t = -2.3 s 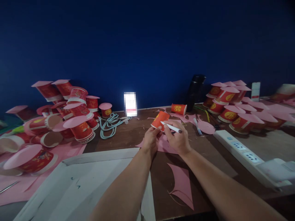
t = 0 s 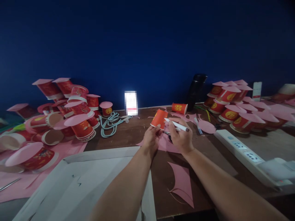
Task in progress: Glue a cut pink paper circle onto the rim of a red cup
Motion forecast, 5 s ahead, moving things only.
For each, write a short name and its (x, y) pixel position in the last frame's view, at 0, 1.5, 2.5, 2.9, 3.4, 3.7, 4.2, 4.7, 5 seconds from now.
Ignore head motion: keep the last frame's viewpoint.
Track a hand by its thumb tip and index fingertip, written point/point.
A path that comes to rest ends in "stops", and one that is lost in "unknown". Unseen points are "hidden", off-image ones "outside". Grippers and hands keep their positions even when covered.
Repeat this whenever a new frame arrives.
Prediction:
white marker pen: (177, 125) (173, 126) (172, 126) stops
right hand: (170, 123)/(169, 120) (167, 125)/(166, 122) (166, 125)/(165, 122) stops

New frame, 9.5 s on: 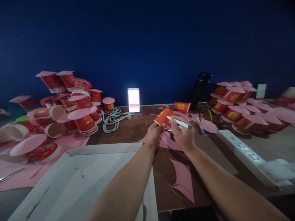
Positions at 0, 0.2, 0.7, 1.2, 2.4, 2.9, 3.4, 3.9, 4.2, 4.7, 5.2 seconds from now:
left hand: (167, 123)/(165, 121) (167, 123)/(165, 120) (167, 123)/(164, 119) (166, 123)/(164, 120) (166, 122)/(163, 120) (165, 123)/(163, 120) (166, 124)/(164, 120) (167, 124)/(165, 120) (166, 124)/(165, 120) (166, 123)/(164, 121) (160, 123)/(158, 121)

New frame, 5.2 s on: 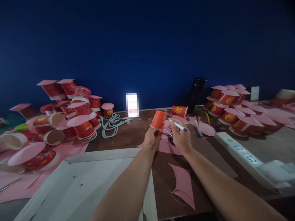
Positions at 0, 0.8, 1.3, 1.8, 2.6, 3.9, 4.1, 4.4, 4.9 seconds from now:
red paper cup with gold print: (159, 120) (164, 121) (167, 121) (153, 125) (169, 157) (171, 162) (173, 169) (155, 137) (170, 139)
white marker pen: (178, 125) (174, 125) (175, 125) (178, 124) (180, 138) (175, 128) (177, 138) (177, 138) (181, 130)
large pink paper sheet with cutouts: (165, 145) (165, 145) (165, 145) (165, 145) (170, 139) (170, 139) (170, 144) (169, 149) (175, 150)
left hand: (158, 128)/(157, 126) (163, 130)/(162, 127) (164, 125)/(155, 119) (160, 125)/(151, 120) (178, 162)/(168, 147) (181, 173)/(173, 157) (182, 178)/(174, 162) (165, 138)/(155, 131) (178, 141)/(166, 132)
right hand: (172, 123)/(170, 119) (162, 127)/(171, 116) (164, 128)/(172, 117) (173, 123)/(175, 116) (176, 142)/(173, 134) (172, 132)/(170, 126) (173, 141)/(170, 137) (174, 143)/(171, 138) (179, 136)/(175, 130)

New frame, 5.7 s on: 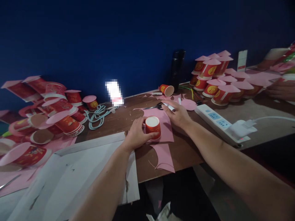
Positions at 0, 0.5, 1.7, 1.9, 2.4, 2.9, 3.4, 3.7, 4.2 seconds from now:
white marker pen: (169, 106) (171, 107) (171, 108) (172, 107) (171, 141) (163, 144) (155, 144) stops
left hand: (157, 133)/(150, 119) (154, 126)/(152, 115) (153, 127)/(151, 115) (153, 127)/(151, 116) stops
right hand: (163, 106)/(161, 102) (164, 105)/(161, 105) (163, 106)/(161, 108) (164, 104)/(162, 106) (164, 141)/(163, 139) (155, 145)/(154, 142) (150, 145)/(149, 140) stops

